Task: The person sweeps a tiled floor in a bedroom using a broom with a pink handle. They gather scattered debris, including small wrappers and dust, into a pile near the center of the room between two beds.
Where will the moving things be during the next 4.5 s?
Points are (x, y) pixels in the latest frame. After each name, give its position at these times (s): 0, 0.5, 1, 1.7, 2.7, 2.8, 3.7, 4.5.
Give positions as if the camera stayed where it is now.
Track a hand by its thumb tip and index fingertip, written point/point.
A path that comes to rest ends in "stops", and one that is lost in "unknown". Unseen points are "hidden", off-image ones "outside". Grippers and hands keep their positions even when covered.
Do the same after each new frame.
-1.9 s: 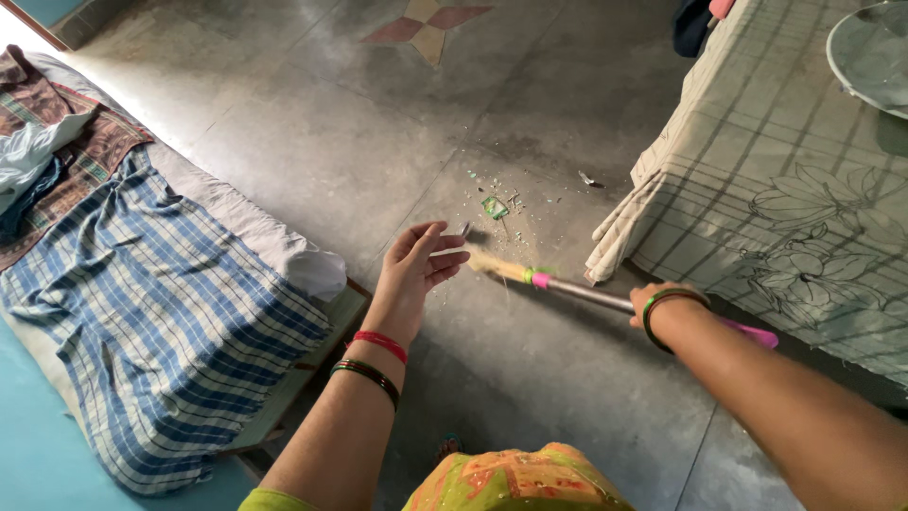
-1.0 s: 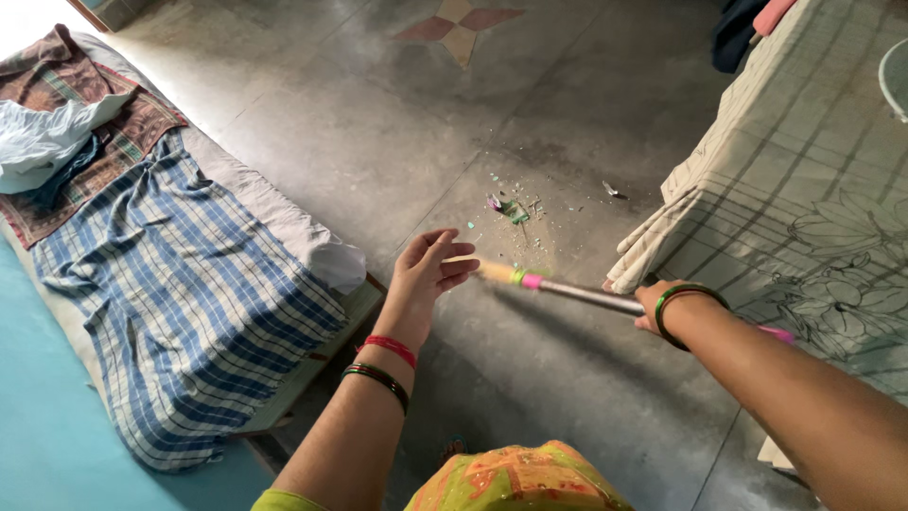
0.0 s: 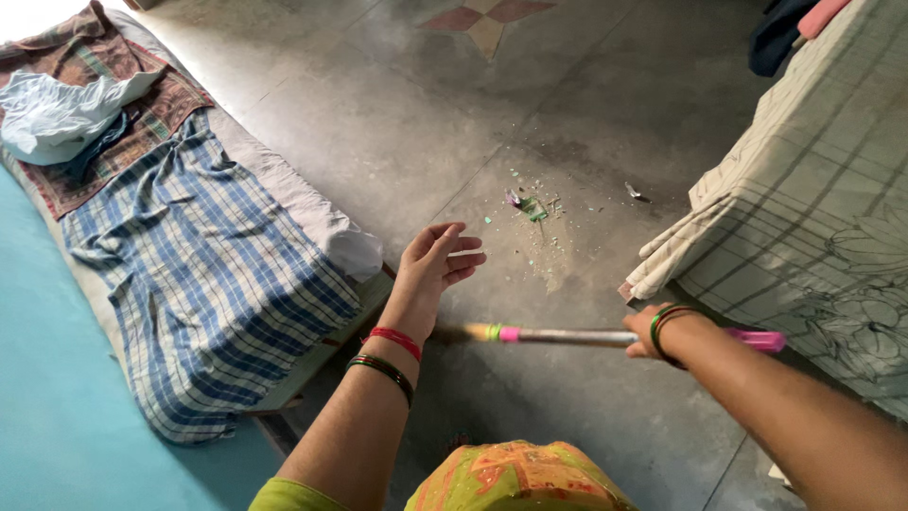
grass broom with pink handle: (570, 336) (589, 291) (535, 355) (510, 353) (551, 342) (569, 320) (551, 275) (408, 176)
left hand: (452, 229)/(463, 228) (429, 243)/(440, 241) (417, 248)/(427, 244) (408, 255)/(419, 253) (402, 258)/(413, 256) (402, 262)/(413, 260) (473, 263)/(478, 267) (379, 237)/(380, 234)
right hand: (631, 356)/(636, 336) (633, 329)/(639, 301) (592, 373)/(592, 350) (564, 365)/(560, 338) (604, 357)/(607, 337) (613, 341)/(620, 320) (584, 327)/(588, 302) (440, 258)/(459, 240)

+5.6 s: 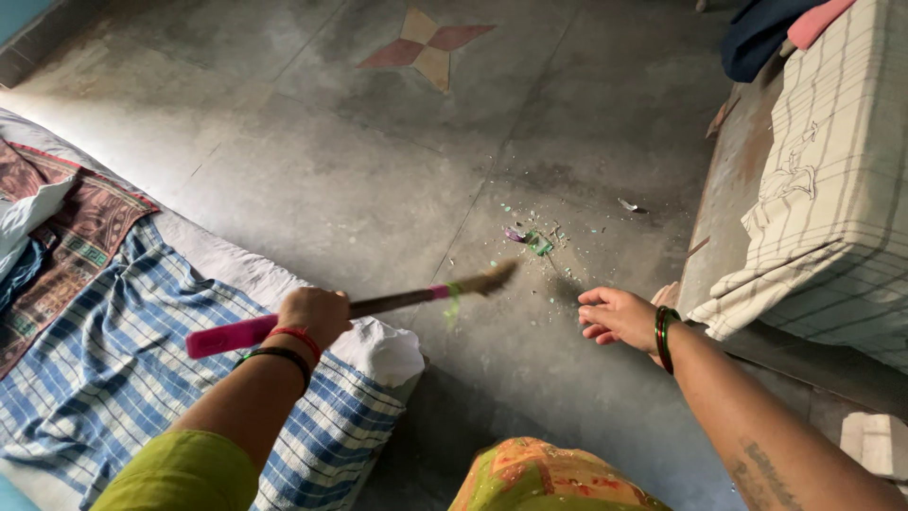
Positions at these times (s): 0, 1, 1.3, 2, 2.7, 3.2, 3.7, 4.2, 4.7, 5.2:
grass broom with pink handle: (380, 304) (450, 338) (402, 292) (375, 306) (420, 315) (444, 304) (424, 278) (487, 322) (444, 248) (519, 313)
left hand: (351, 324)/(334, 311) (408, 342)/(397, 328) (368, 305)/(362, 301) (344, 315)/(338, 311) (386, 319)/(380, 313) (410, 316)/(396, 303) (397, 294)/(387, 285) (449, 328)/(438, 313) (425, 268)/(408, 260) (482, 319)/(470, 307)
right hand: (585, 311)/(580, 303) (599, 319)/(595, 313) (601, 323)/(599, 317) (586, 326)/(585, 321) (604, 325)/(602, 321) (607, 304)/(603, 305) (644, 270)/(635, 282) (642, 255)/(634, 270) (676, 224)/(665, 243) (689, 212)/(677, 230)

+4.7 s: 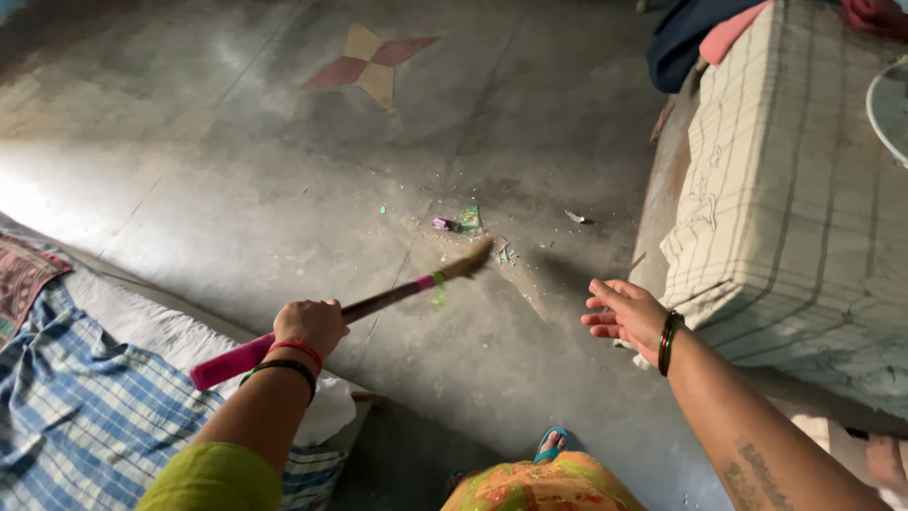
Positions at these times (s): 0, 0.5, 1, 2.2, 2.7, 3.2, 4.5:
grass broom with pink handle: (369, 305) (454, 367) (425, 330) (470, 342) (425, 307) (434, 283) (432, 279)
left hand: (348, 330)/(331, 321) (414, 377)/(402, 363) (391, 348)/(375, 336) (429, 350)/(416, 334) (398, 332)/(381, 321) (412, 312)/(396, 302) (413, 305)/(397, 297)
right hand: (597, 280)/(591, 296) (611, 265)/(605, 279) (622, 259)/(615, 273) (634, 260)/(627, 276) (613, 245)/(606, 258) (628, 247)/(619, 258) (631, 247)/(622, 257)

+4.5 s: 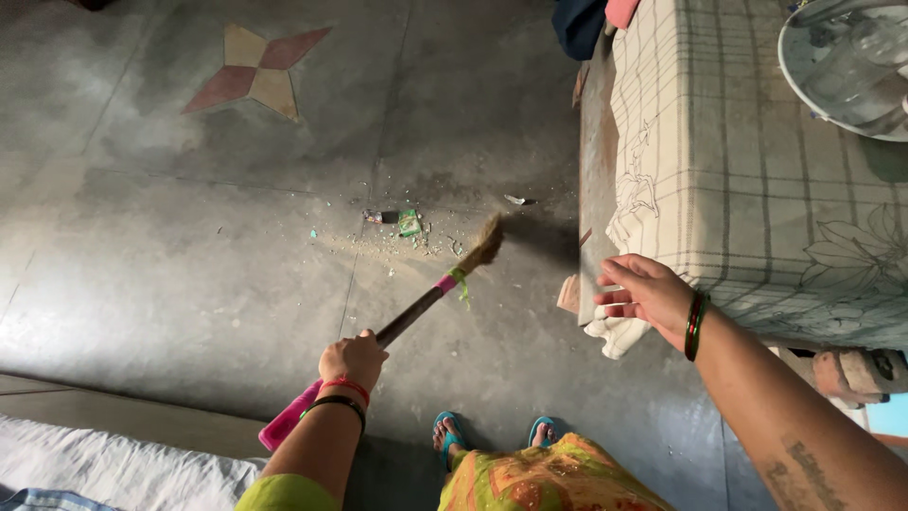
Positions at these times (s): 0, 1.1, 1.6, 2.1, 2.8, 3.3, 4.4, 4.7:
grass broom with pink handle: (403, 321) (426, 342) (339, 324) (364, 373) (340, 412) (296, 380) (340, 412) (289, 358)
left hand: (388, 355)/(368, 348) (394, 368)/(376, 357) (325, 360)/(303, 359) (339, 399)/(322, 390) (291, 431)/(281, 415) (262, 418)/(240, 411) (293, 431)/(280, 415) (268, 393)/(249, 386)
right hand: (611, 264)/(601, 272) (570, 270)/(564, 280) (567, 277)/(562, 283) (547, 276)/(544, 284) (515, 281)/(514, 289) (490, 284)/(489, 291) (480, 286)/(480, 295) (491, 291)/(492, 298)

